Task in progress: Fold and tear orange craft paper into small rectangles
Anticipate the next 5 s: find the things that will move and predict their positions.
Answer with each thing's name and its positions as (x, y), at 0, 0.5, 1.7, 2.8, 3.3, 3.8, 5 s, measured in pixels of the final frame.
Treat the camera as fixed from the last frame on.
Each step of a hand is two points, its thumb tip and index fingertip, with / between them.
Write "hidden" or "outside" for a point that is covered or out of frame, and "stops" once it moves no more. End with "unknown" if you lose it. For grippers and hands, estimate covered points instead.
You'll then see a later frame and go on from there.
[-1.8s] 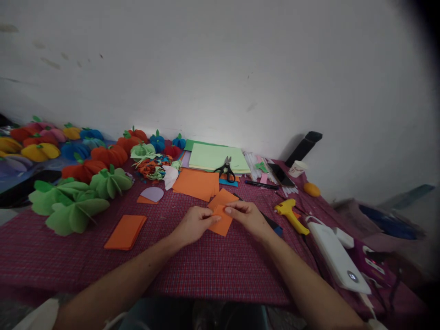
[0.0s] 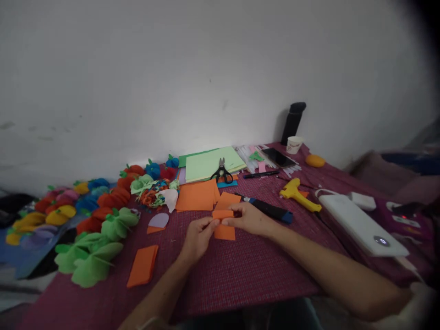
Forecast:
small folded orange paper: (224, 224) (223, 220) (217, 218) (217, 239) (210, 234) (188, 250) (135, 274)
left hand: (218, 221)/(217, 232) (218, 220)/(217, 227) (211, 217)/(214, 225) (221, 227)/(222, 224) (209, 221)/(210, 222) unknown
right hand: (223, 222)/(226, 223) (228, 215)/(242, 221) (222, 220)/(236, 227) (222, 235)/(236, 239) (220, 240)/(225, 243) (194, 247)/(205, 248) (135, 259)/(142, 256)

